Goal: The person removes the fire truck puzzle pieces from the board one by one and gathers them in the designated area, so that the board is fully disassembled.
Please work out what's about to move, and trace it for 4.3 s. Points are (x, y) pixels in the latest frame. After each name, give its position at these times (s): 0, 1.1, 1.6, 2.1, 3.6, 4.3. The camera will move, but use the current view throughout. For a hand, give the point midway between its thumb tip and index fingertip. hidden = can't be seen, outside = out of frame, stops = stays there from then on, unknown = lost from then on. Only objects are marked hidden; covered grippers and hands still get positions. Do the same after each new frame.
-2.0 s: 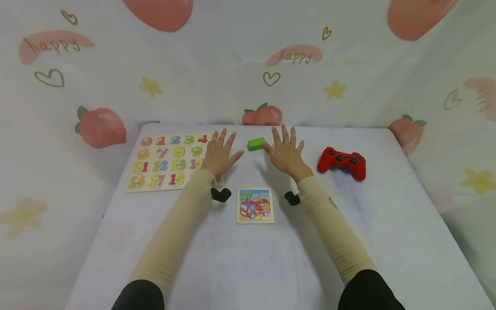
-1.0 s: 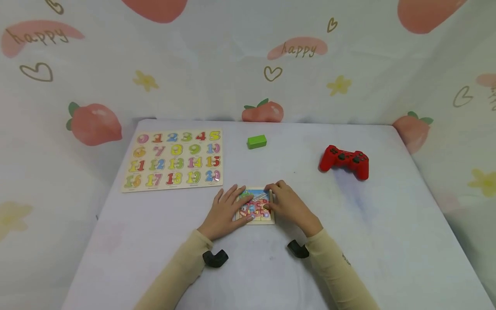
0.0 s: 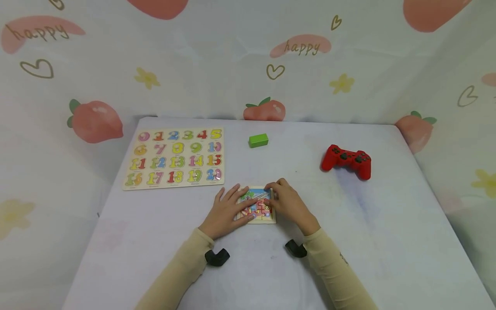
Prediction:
blue sky and ladder corner puzzle piece: (266, 194) (266, 193) (268, 189) (297, 185) (309, 187) (309, 187)
right hand: (263, 197) (265, 189) (270, 184) (299, 181) (266, 206) (266, 206)

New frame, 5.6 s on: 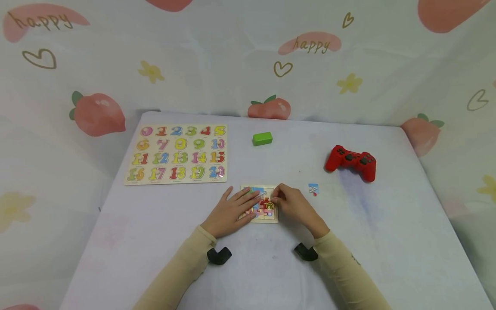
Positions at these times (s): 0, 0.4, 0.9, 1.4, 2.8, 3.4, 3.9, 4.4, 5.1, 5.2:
red puzzle piece with yellow hose: (268, 204) (292, 198) (316, 205) stops
right hand: (271, 200) (296, 195) (320, 202) (320, 200) (274, 211) (269, 218) (269, 218) (269, 217) (271, 213) (272, 212)

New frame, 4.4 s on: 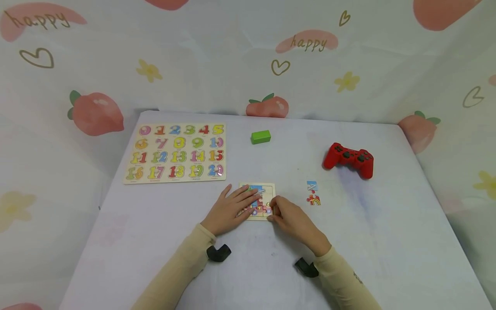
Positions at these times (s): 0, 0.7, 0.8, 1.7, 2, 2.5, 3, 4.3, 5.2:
rear wheel corner puzzle piece: (267, 213) (268, 211) (269, 211) (319, 216) stops
blue puzzle piece with green tab: (257, 189) (257, 189) (257, 189) (257, 189) (257, 189) (257, 189) (257, 189) (257, 188) (274, 184)
right hand: (267, 215) (269, 211) (271, 209) (321, 213) (320, 214) (309, 205) (263, 195) (261, 189) (279, 182)

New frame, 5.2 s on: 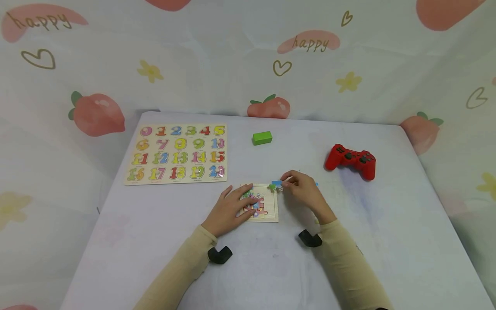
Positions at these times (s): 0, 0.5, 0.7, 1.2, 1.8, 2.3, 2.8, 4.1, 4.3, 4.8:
blue puzzle piece with green tab: (276, 185) (298, 184) stops
red and blue truck window puzzle piece: (259, 203) (259, 203) (259, 203) (259, 203) (259, 203) (259, 203) (259, 203) (287, 189) (307, 185) (302, 200)
right hand: (280, 183) (302, 181) (305, 181) (301, 187) (286, 189) (259, 202) (259, 203) (292, 184) (311, 182) (305, 196)

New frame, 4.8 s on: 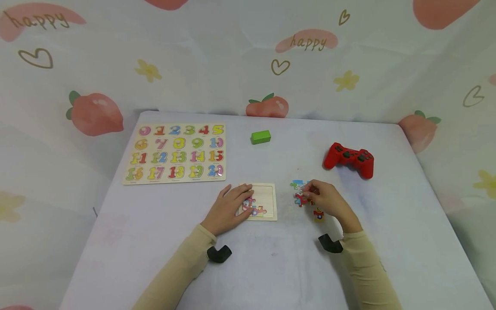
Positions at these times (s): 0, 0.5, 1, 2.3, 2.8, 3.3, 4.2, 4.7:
front wheel edge puzzle piece: (257, 212) (257, 212) (257, 212) (257, 212) (256, 212) (291, 203) (302, 215) (303, 215)
right hand: (303, 195) (301, 198) (301, 201) (260, 213) (261, 210) (295, 203) (306, 213) (291, 204)

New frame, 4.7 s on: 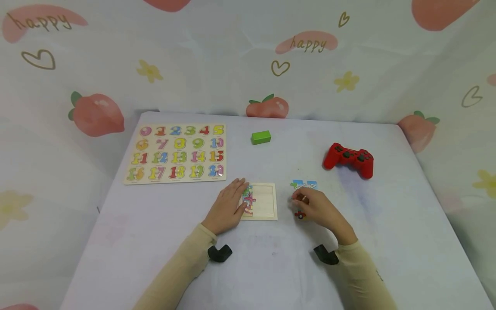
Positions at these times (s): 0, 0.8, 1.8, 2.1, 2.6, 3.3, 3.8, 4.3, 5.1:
green tree corner puzzle piece: (247, 190) (247, 190) (246, 190) (247, 189) (268, 183) (284, 184) stops
right hand: (291, 204) (249, 195) (248, 193) (247, 190) (270, 183) (285, 185) (285, 186) (285, 187) (257, 196)

